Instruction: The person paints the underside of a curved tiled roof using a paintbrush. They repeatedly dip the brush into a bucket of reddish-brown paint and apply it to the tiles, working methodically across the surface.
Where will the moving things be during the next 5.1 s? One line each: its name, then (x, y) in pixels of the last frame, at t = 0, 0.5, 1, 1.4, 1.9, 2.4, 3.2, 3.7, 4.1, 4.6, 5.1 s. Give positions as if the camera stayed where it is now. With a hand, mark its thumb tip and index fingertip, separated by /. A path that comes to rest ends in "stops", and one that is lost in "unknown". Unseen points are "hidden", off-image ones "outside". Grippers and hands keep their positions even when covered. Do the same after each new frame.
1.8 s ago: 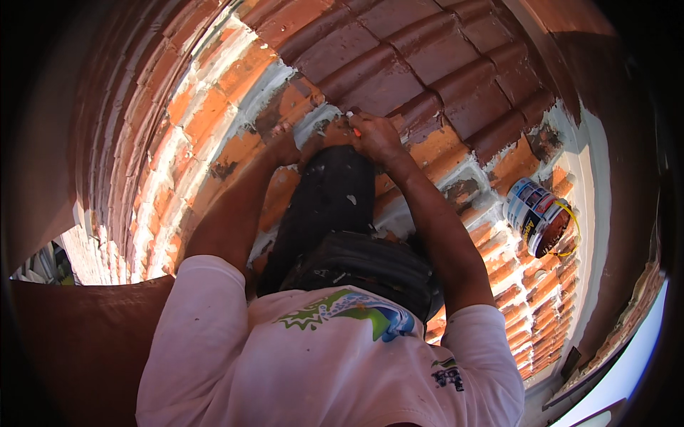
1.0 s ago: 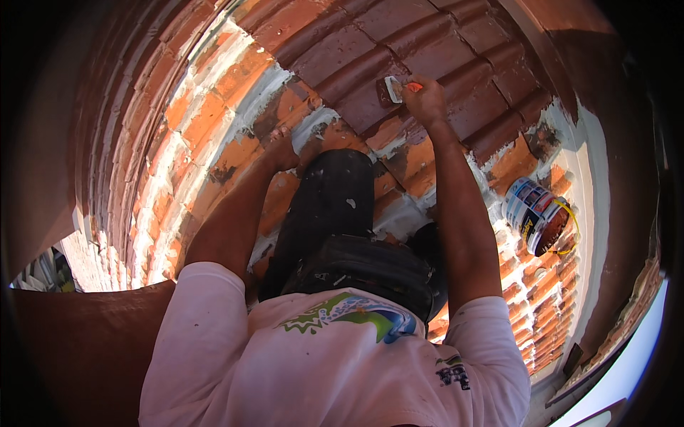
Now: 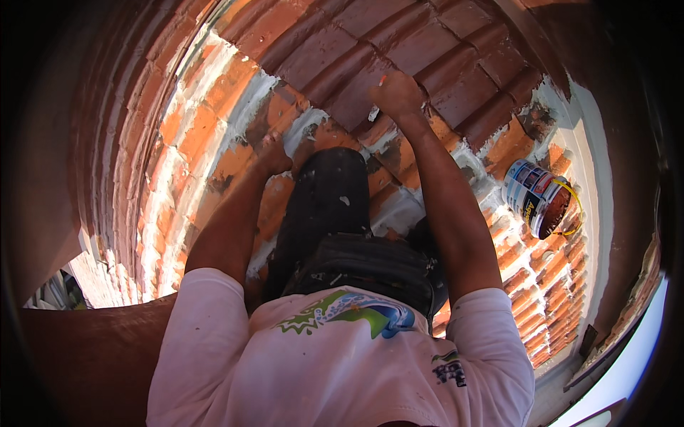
paintbrush with orange handle: (375, 109) (393, 67) (399, 150) (398, 135) (512, 198) (555, 223) (492, 185) (411, 132) (409, 139) (399, 147) (415, 127)
left hand: (287, 164)/(272, 132) (287, 164)/(273, 132) (284, 165)/(271, 130) (280, 165)/(268, 129) (269, 157)/(266, 128) (265, 150)/(266, 130) (271, 159)/(266, 130) (273, 160)/(268, 132) (271, 158)/(266, 129) (278, 161)/(266, 129) (278, 164)/(266, 129)
right hand: (377, 89)/(385, 91) (399, 74)/(399, 69) (401, 169)/(402, 159) (403, 141)/(404, 134) (516, 216)/(519, 208) (562, 227)/(558, 227) (500, 198)/(494, 192) (414, 130)/(412, 133) (413, 135)/(411, 141) (399, 146)/(401, 144) (419, 122)/(415, 135)

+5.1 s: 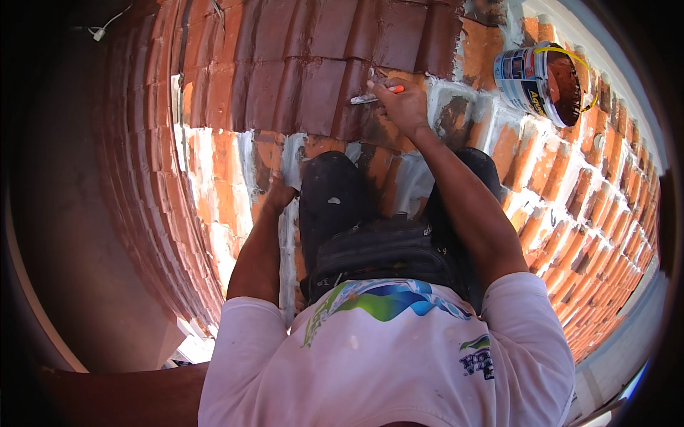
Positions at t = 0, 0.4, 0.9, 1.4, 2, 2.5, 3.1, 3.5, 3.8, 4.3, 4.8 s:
paintbrush with orange handle: (370, 97) (387, 85) (377, 109) (384, 83) (514, 113) (557, 97) (471, 84) (393, 84) (386, 87) (401, 84) (407, 87)
left hand: (299, 193)/(276, 171) (296, 193)/(276, 171) (295, 193)/(274, 171) (315, 170)/(298, 154) (352, 164)/(348, 159) (347, 162)/(346, 153) (356, 163)/(350, 159) stops
right hand: (369, 91)/(377, 104) (386, 73)/(394, 84) (377, 117)/(379, 112) (387, 82)/(389, 78) (538, 135)/(535, 128) (564, 95)/(566, 96) (488, 106)/(487, 100) (396, 89)/(396, 84) (392, 99)/(389, 93) (407, 96)/(401, 85) (423, 80)/(421, 79)

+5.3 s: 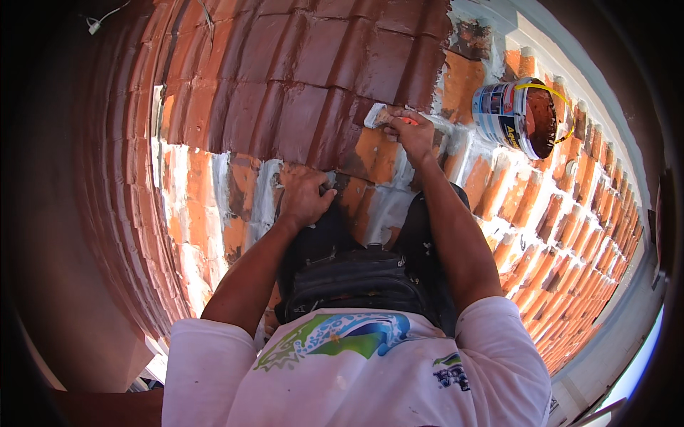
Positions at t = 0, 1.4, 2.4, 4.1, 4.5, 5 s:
paintbrush with orange handle: (383, 116) (366, 113) (572, 146) (372, 93) (372, 84) (379, 97)
right hand: (392, 116)/(391, 114) (365, 133)/(362, 128) (579, 158)/(580, 153) (371, 83)/(379, 83) (371, 84)/(376, 79) (385, 105)/(388, 98)

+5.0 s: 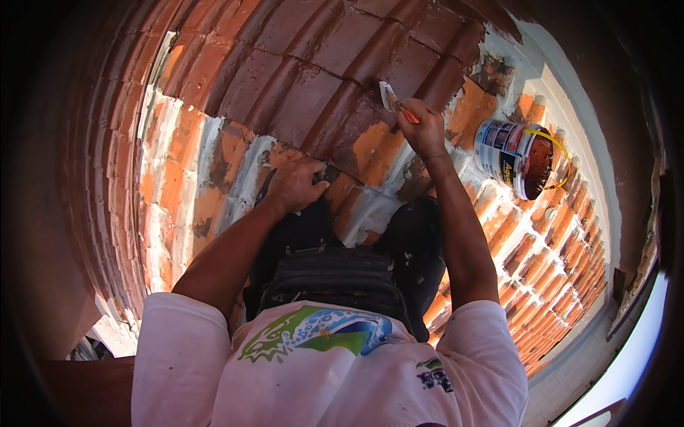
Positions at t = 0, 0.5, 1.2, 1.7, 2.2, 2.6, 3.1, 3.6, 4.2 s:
paintbrush with orange handle: (393, 102) (396, 119) (382, 119) (366, 113) (369, 111) (395, 102) (394, 118) (387, 104) (389, 103)
right hand: (397, 111)/(401, 105) (397, 123)/(401, 122) (374, 127)/(379, 125) (364, 130)/(367, 124) (366, 124)/(369, 119) (402, 103)/(403, 100) (401, 126)/(402, 120) (396, 107)/(394, 101) (390, 96)/(393, 92)

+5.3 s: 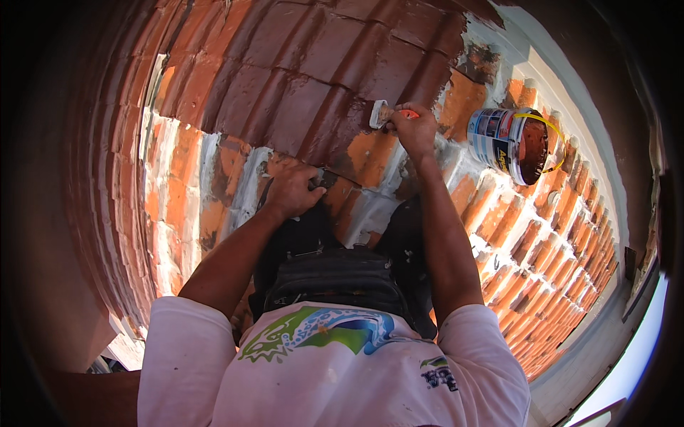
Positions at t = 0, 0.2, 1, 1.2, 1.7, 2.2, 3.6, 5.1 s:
paintbrush with orange handle: (385, 114) (405, 121) (524, 165) (543, 179) (437, 125) (385, 95) (392, 136) (358, 176)
right hand: (392, 111)/(395, 111) (411, 119)/(416, 118) (536, 167)/(533, 168) (555, 192)/(553, 190) (448, 121)/(450, 125) (389, 82)/(397, 89) (384, 146)/(388, 142) (356, 190)/(354, 182)

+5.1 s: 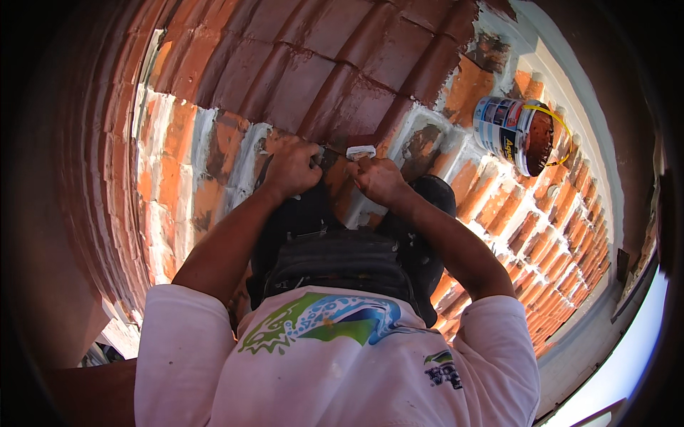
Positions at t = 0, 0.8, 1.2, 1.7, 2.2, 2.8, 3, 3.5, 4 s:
paintbrush with orange handle: (360, 156) (358, 130) (367, 104) (349, 127) (364, 162) (355, 149) (373, 154) (375, 137) (400, 134)
right hand: (358, 169)/(356, 162) (360, 121)/(364, 128) (371, 95)/(374, 104) (352, 123)/(359, 123) (362, 178)/(357, 165) (369, 167)/(362, 161) (380, 156)/(377, 147) (371, 128)/(374, 119) (395, 144)/(404, 142)

